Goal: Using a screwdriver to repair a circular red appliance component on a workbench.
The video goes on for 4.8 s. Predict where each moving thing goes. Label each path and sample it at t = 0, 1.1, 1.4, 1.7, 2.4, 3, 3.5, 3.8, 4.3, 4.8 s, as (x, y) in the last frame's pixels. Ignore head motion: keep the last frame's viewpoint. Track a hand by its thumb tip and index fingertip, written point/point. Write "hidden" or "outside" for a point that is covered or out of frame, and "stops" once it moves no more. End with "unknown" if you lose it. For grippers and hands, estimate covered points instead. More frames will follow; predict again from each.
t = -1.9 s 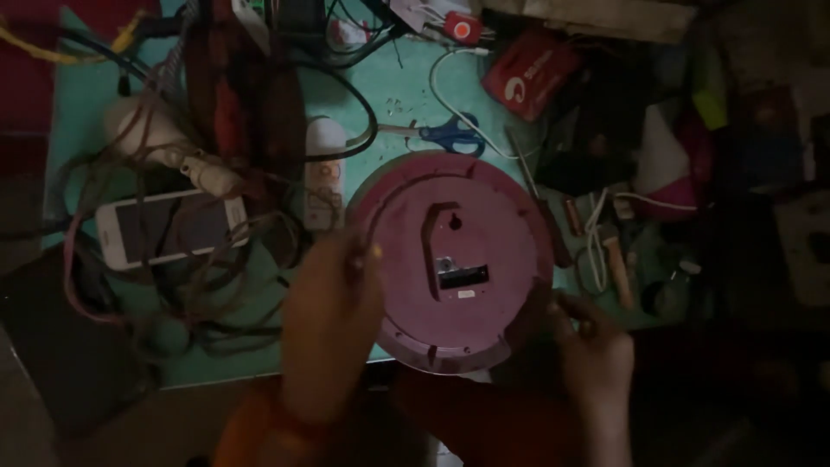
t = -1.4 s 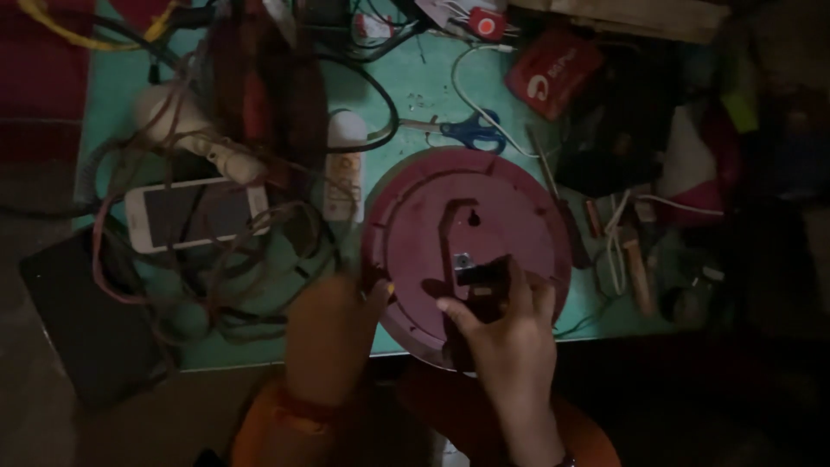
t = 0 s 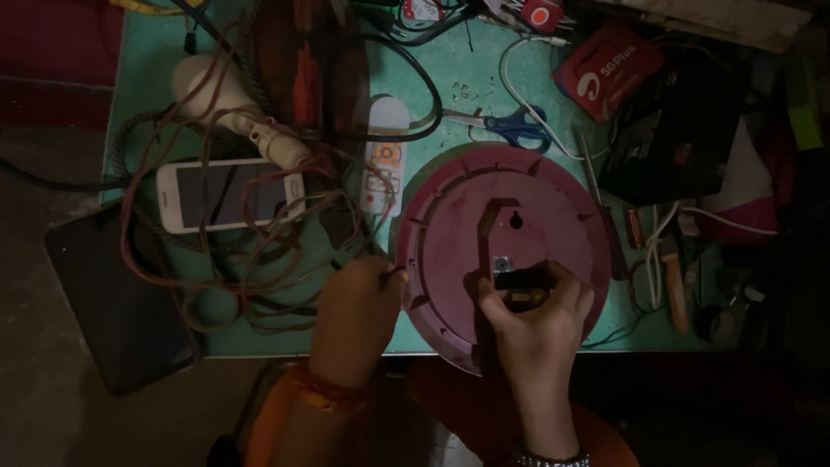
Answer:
yellow tester screwdriver: (521, 297) (521, 297) (522, 298) (524, 297) (521, 297) (520, 297) (522, 299) (564, 310) (638, 329) (650, 362)
left hand: (402, 273)/(393, 287) (402, 274)/(393, 287) (403, 274)/(396, 285) (403, 275)/(394, 288) (402, 276)/(396, 280) (401, 277)/(395, 283) (403, 276)/(399, 277) (406, 280)/(396, 280) (532, 325)/(529, 204) (520, 337)/(528, 197)
right hand: (477, 291)/(544, 274) (474, 290)/(543, 274) (476, 289)/(548, 272) (475, 290)/(548, 273) (475, 289)/(548, 270) (472, 289)/(549, 272) (473, 293)/(554, 271) (485, 301)/(561, 267) (615, 304)/(610, 294) (731, 332)/(690, 304)

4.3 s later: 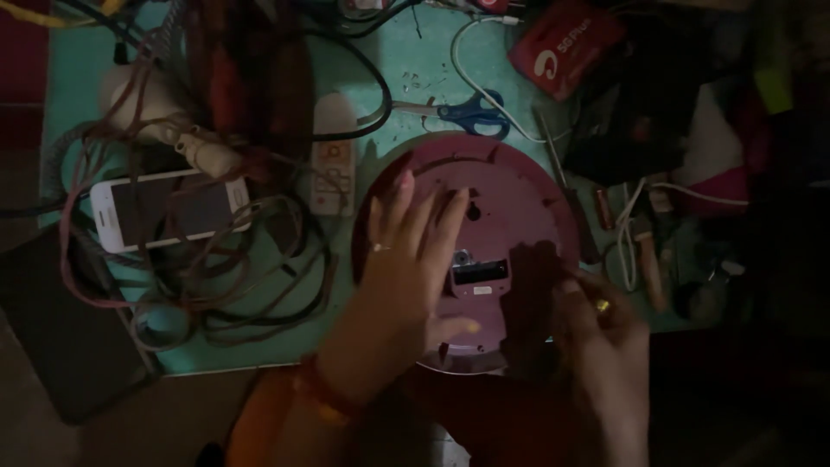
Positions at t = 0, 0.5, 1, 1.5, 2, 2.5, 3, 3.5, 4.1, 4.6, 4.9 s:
yellow tester screwdriver: (597, 310) (615, 340) (635, 333) (637, 333) (630, 337) (619, 365) hidden hidden hidden hidden hidden
left hand: (479, 317)/(459, 194) (477, 329)/(467, 186) stops
right hand: (571, 287)/(570, 277) (690, 305)/(652, 279) (697, 299)/(666, 281) (697, 302)/(667, 281) (686, 303)/(656, 282) (658, 308)/(648, 290) (618, 297)/(616, 289) (594, 302)/(593, 300) (571, 298)/(579, 299) (577, 283)/(580, 290) (598, 271)/(595, 272)

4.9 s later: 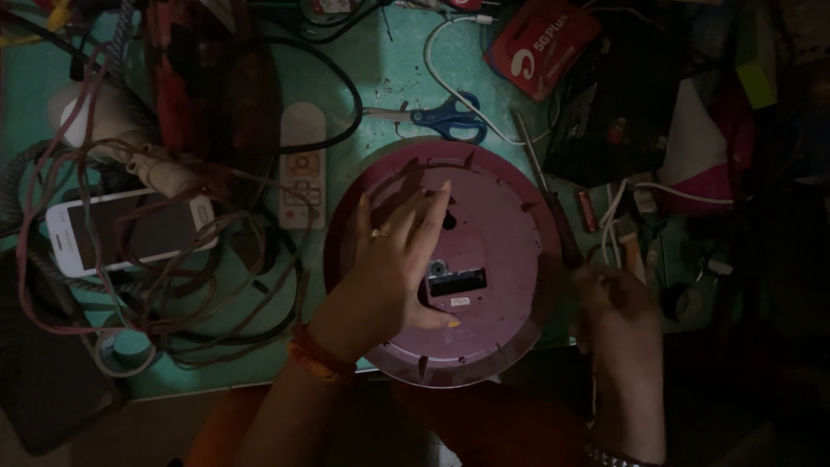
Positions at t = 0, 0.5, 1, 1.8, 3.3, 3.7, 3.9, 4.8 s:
yellow tester screwdriver: hidden (594, 349) (584, 349) hidden hidden hidden hidden (673, 260)
left hand: (457, 333)/(443, 187) (457, 332)/(442, 190) (478, 307)/(421, 159) (372, 271)/(331, 191) (348, 258)/(307, 188) (346, 258)/(311, 189) (357, 269)/(325, 187) (449, 331)/(412, 188)
right hand: (583, 271)/(581, 271) (603, 262)/(590, 259) (583, 255)/(580, 245) (435, 297)/(503, 258) (448, 290)/(501, 266) (439, 292)/(484, 270) (457, 300)/(521, 253) (751, 280)/(738, 274)

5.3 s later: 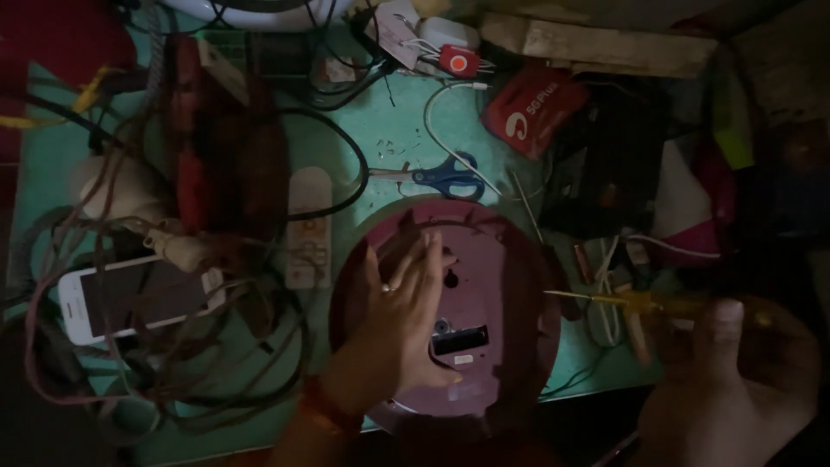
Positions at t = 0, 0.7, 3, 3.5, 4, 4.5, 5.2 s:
yellow tester screwdriver: (664, 305) (661, 298) (665, 269) (598, 304) (518, 285) (511, 284) (505, 288)
left hand: (466, 384)/(436, 236) (467, 379)/(432, 229) (448, 328)/(407, 251) (456, 375)/(442, 231) (462, 376)/(436, 222) stops
right hand: (724, 296)/(747, 305) (727, 292)/(745, 297) (702, 296)/(686, 288) (655, 304)/(660, 293) (541, 288)/(559, 274) (531, 293)/(547, 273) (518, 298)/(529, 275)

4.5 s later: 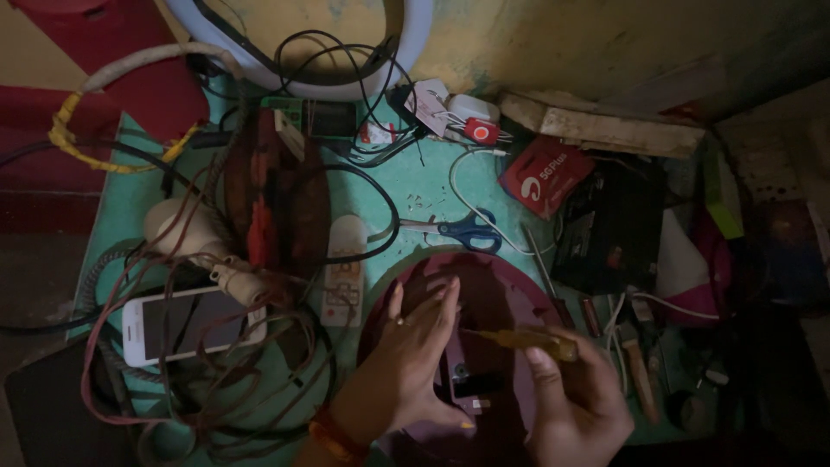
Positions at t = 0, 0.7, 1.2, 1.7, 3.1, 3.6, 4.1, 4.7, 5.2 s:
yellow tester screwdriver: (521, 340) (516, 343) (511, 343) (514, 337) (516, 327) (512, 322) (503, 328) (531, 325) (536, 323)
right hand: (540, 349)/(555, 330) (528, 354)/(538, 331) (520, 355)/(556, 338) (527, 352)/(554, 335) (535, 340)/(557, 307) (529, 335)/(539, 302) (509, 336)/(529, 316) (552, 322)/(577, 305) (563, 327)/(585, 314)

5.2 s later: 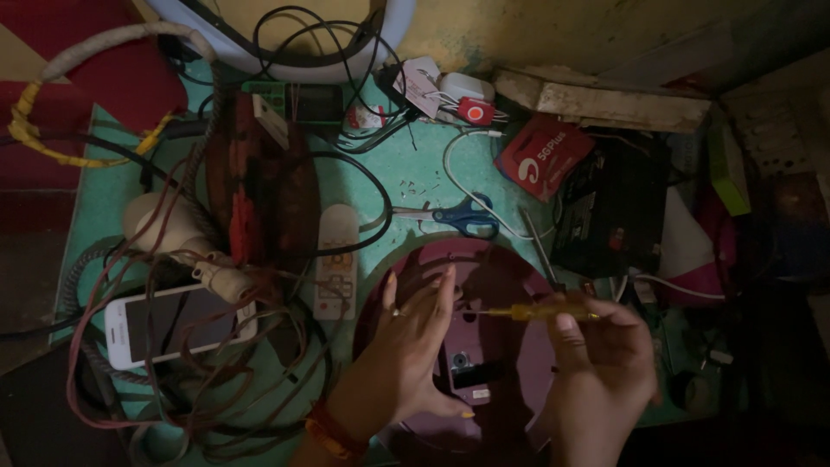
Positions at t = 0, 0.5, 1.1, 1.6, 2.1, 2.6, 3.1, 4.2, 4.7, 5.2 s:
yellow tester screwdriver: (534, 311) (533, 313) (518, 311) (510, 316) (508, 313) (502, 317) (503, 316) (511, 313) (504, 316) (501, 316)
right hand: (562, 315)/(585, 301) (560, 316)/(579, 300) (535, 325)/(558, 294) (513, 322)/(536, 302) (522, 331)/(537, 294) (507, 324)/(527, 309) (509, 331)/(529, 304) (524, 331)/(546, 296) (521, 338)/(532, 306) (518, 331)/(528, 302)

